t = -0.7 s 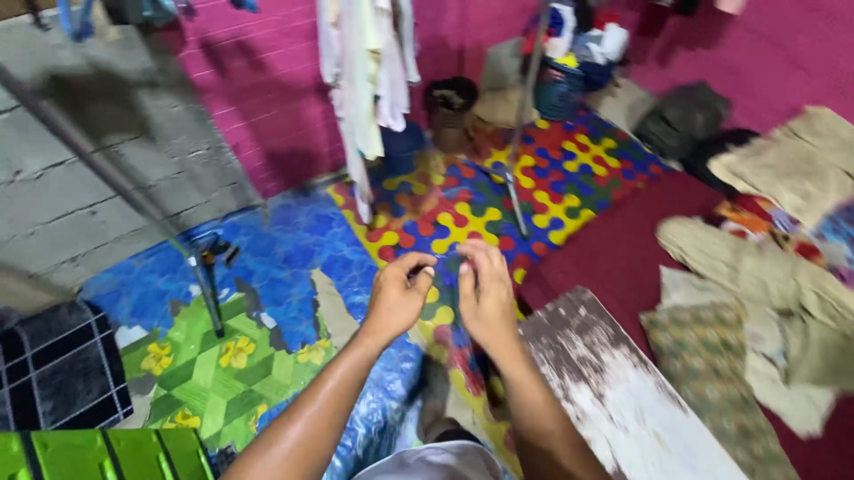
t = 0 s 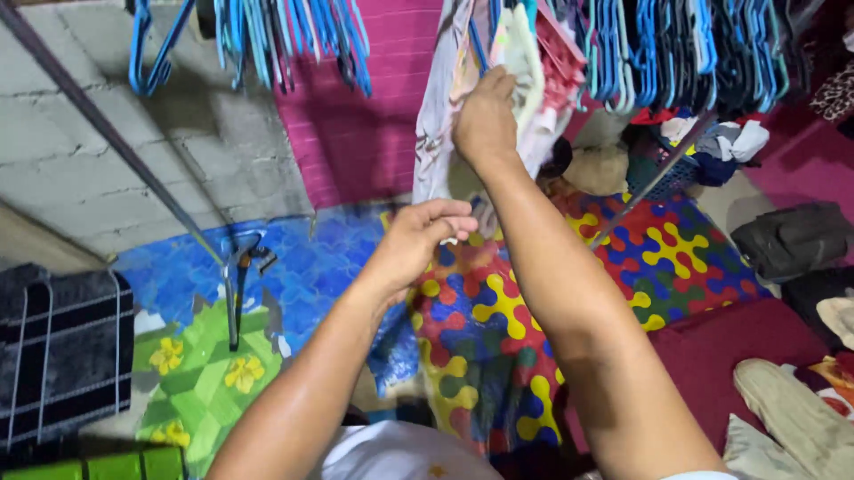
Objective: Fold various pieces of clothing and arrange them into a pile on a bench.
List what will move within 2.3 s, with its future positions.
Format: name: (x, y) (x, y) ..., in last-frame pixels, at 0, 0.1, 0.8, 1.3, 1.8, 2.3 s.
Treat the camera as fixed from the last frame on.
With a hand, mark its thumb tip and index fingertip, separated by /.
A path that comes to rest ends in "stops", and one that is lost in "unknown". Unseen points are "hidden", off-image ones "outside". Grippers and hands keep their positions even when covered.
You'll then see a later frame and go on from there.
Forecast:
pale pink shorts: (443, 117) (431, 106) (384, 65) (402, 179) (391, 251) (364, 242)
blue plastic hanger: (479, 47) (474, 42) (446, 38) (493, 135) (508, 212) (520, 239)
left hand: (457, 225)/(470, 211) (437, 212)/(454, 202) (418, 165)/(434, 165) (409, 121)/(405, 79) (435, 148)/(443, 138) (428, 131)/(440, 144)
right hand: (459, 107)/(504, 64) (458, 90)/(502, 57) (465, 60)/(480, 65) (523, 178)/(520, 189) (588, 291)/(589, 279) (580, 307)/(584, 271)

